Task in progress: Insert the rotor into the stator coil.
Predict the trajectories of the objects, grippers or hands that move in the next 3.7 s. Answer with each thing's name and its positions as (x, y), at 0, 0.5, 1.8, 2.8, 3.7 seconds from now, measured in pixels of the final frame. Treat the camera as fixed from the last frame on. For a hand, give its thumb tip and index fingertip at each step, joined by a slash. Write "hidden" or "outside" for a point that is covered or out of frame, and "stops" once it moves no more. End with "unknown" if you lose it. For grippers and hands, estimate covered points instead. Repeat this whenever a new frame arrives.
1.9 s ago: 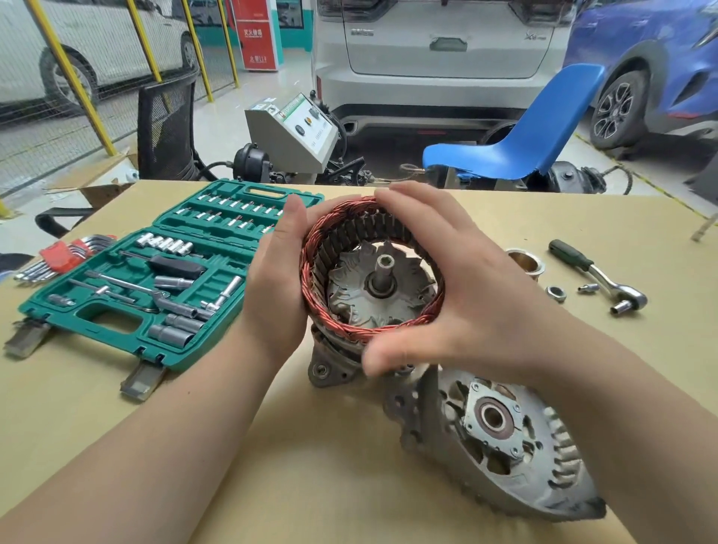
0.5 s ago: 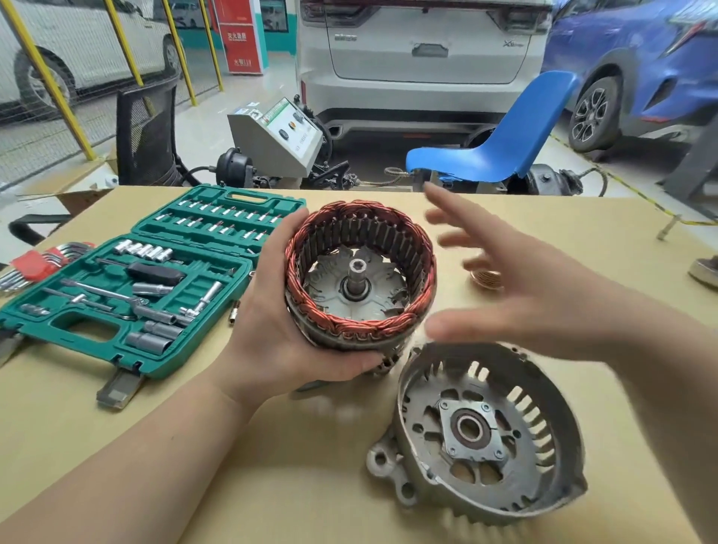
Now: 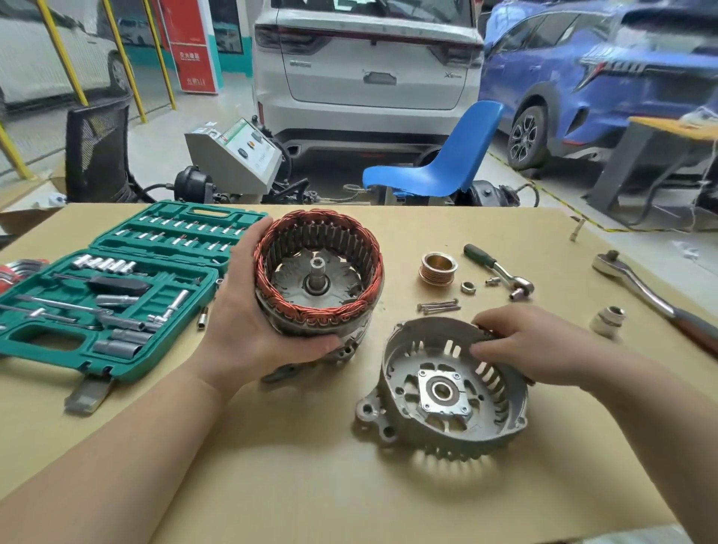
copper-wound stator ring: (319, 273) (320, 273) (337, 277) (332, 282) (353, 277)
claw-pole rotor with shaft: (316, 284) (317, 283) (331, 290) (322, 291) (330, 318)
alternator front housing with bearing plate: (449, 387) (485, 332) stops
slotted alternator rear housing: (314, 350) (314, 350) (322, 365) (317, 357) (317, 357)
left hand: (331, 340)/(273, 224) (334, 340)/(275, 223) (348, 349)/(289, 227) (348, 349)/(298, 227) (291, 298)/(263, 210)
right hand: (473, 349)/(480, 357) (451, 231)/(460, 217) (377, 251)/(350, 241) (320, 292)/(334, 284) (343, 275)/(342, 278)

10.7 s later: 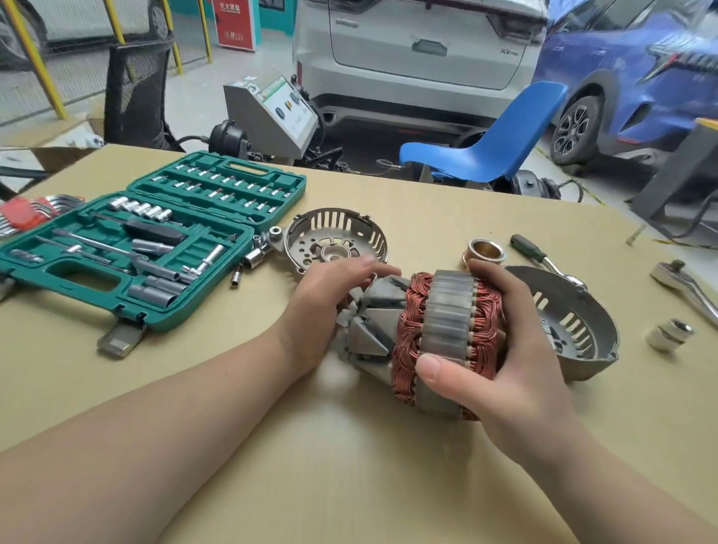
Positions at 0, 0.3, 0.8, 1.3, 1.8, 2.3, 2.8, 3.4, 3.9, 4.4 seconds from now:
copper-wound stator ring: (449, 342) (445, 345) (436, 344) (438, 339) (437, 340) (511, 391) (442, 378) (432, 372) stops
claw-pole rotor with shaft: (376, 331) (376, 331) (372, 329) (371, 324) (373, 309) (470, 334) (452, 341) (443, 315) (436, 312) (435, 309)
left hand: (365, 265)/(394, 275) (386, 283)/(397, 276) (370, 267)/(394, 277) (360, 263)/(382, 272) (351, 216)/(364, 243) (502, 208)/(495, 233) (548, 245)/(533, 249) (433, 398)/(430, 256) (413, 395)/(424, 272) (421, 374)/(436, 266)
right hand: (422, 376)/(467, 265) (422, 361)/(477, 276) (406, 359)/(475, 283) (462, 322)/(476, 272) (451, 335)/(474, 276) (470, 467)/(534, 309) (442, 403)/(545, 266) (420, 374)/(483, 237) (415, 365)/(450, 272) (421, 354)/(442, 279)

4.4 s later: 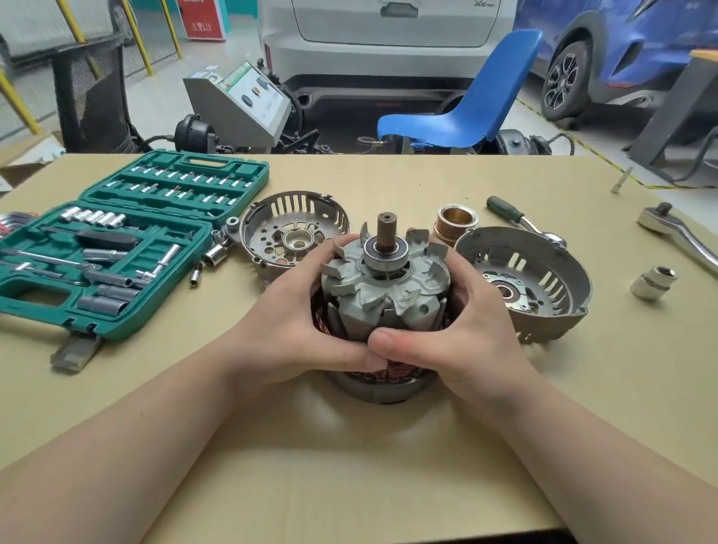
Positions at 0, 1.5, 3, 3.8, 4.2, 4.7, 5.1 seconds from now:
claw-pole rotor with shaft: (385, 285) (381, 291) (382, 287) (383, 292) (381, 288) (379, 292) (375, 300)
left hand: (378, 354)/(379, 239) (375, 336)/(361, 245) (366, 329)/(367, 237) (371, 357)/(366, 246) (380, 348)/(379, 250) (376, 357)/(375, 253) (375, 382)/(366, 239)
right hand: (372, 333)/(392, 252) (377, 339)/(380, 253) (392, 311)/(387, 256) (391, 322)/(396, 238) (388, 311)/(391, 248) (392, 326)/(388, 248) (363, 257)/(371, 219)

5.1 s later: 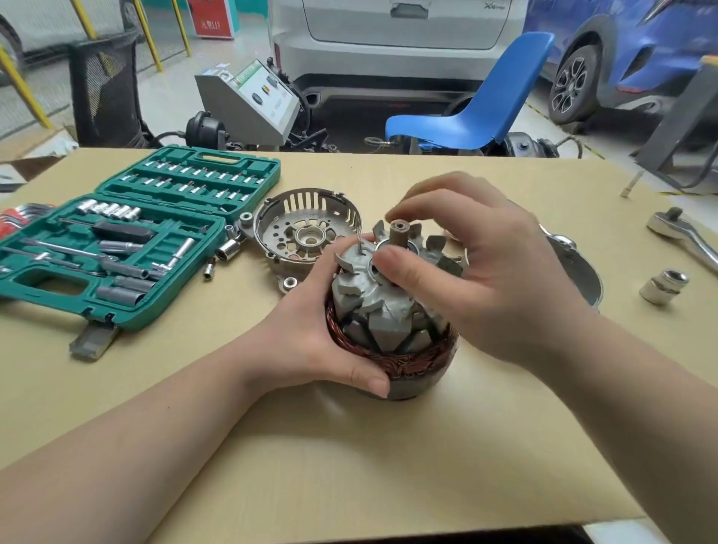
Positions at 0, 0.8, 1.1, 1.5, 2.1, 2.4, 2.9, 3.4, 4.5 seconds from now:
copper-wound stator ring: (393, 348) (392, 347) (384, 330) (316, 245) (298, 218) (292, 229) (313, 225) (368, 239) (447, 268)
claw-pole rotor with shaft: (393, 294) (389, 298) (428, 196) (528, 142) (440, 335) (429, 337) (422, 351) (394, 378) (439, 311)
left hand: (388, 376)/(383, 235) (390, 377)/(370, 225) (385, 370)/(371, 244) (251, 200)/(332, 223) (234, 191)/(340, 220) (241, 205)/(343, 207) (289, 195)/(340, 182) (326, 242)/(359, 125) (433, 337)/(358, 171)
right hand: (383, 251)/(389, 215) (360, 223)/(442, 222) (417, 79)/(485, 130) outside/(552, 49) (423, 265)/(496, 272) (410, 275)/(491, 284) (413, 298)/(428, 299) (348, 353)/(392, 278) (461, 286)/(500, 218)

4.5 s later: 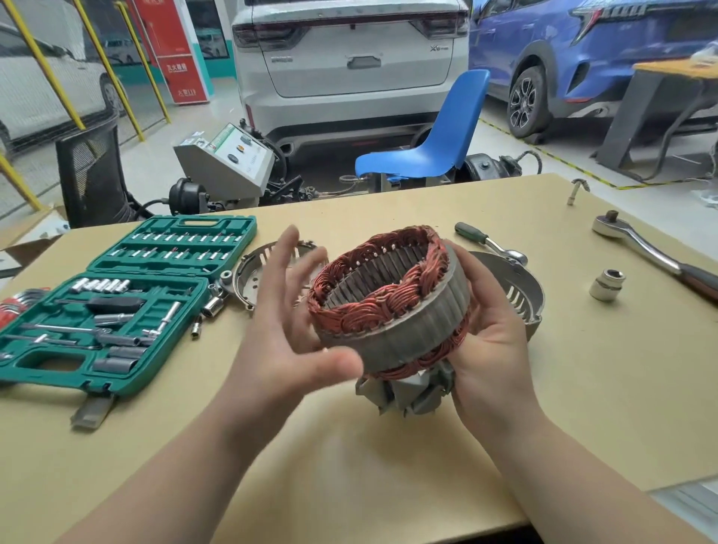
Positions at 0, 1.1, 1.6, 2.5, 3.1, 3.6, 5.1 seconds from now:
copper-wound stator ring: (390, 303) (364, 304) (367, 302) (401, 332) (392, 352) (392, 352) (392, 363)
left hand: (371, 366)/(307, 232) (359, 322)/(353, 285) (357, 392)/(327, 296) (392, 396)/(338, 267) (378, 434)/(350, 288) (388, 345)/(356, 282) (329, 315)/(355, 298)
right hand: (408, 316)/(433, 253) (375, 326)/(409, 239) (375, 338)/(408, 246) (409, 377)/(431, 266) (407, 412)/(430, 285) (410, 382)/(418, 284) (448, 305)/(418, 303)

